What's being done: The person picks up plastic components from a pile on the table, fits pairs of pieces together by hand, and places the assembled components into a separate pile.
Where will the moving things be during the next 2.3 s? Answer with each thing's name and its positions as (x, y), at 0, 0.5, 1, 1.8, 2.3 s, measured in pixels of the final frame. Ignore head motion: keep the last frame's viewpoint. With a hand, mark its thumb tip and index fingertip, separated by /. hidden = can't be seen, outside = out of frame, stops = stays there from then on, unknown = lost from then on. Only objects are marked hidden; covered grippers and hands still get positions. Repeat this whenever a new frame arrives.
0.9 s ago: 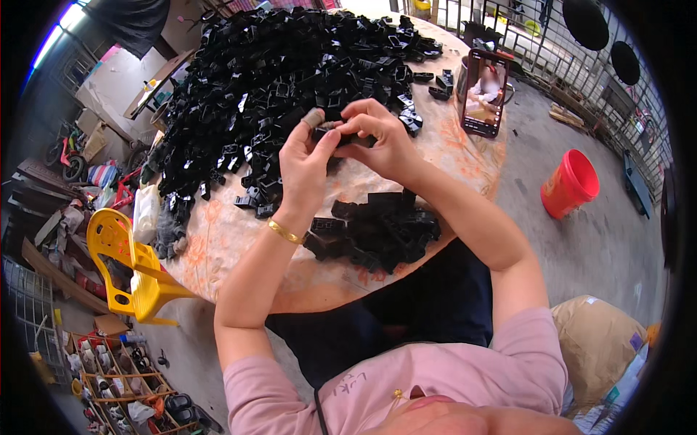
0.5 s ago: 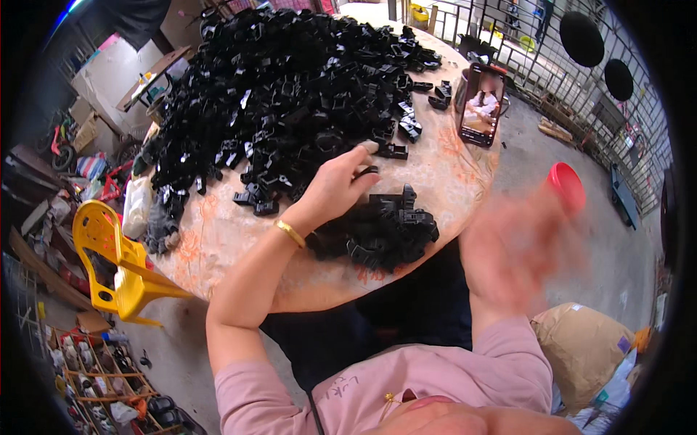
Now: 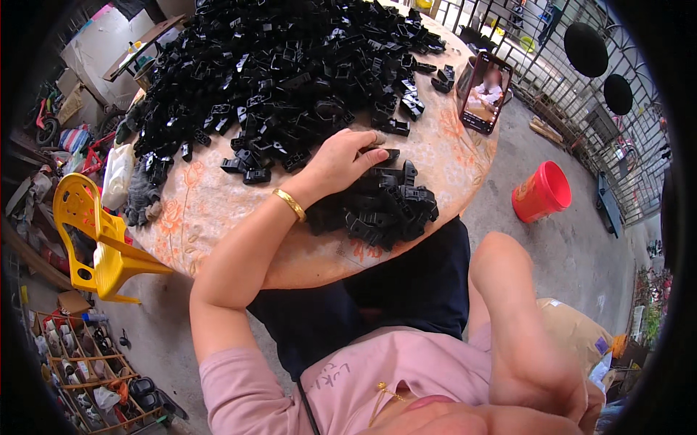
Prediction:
left hand: (384, 155)/(380, 142) (389, 157)/(382, 145) (395, 166)/(380, 153) (407, 172)/(395, 176) (382, 155)/(384, 135)
right hand: outside outside (534, 422)/outside (546, 416)/outside (403, 134)/(405, 96)

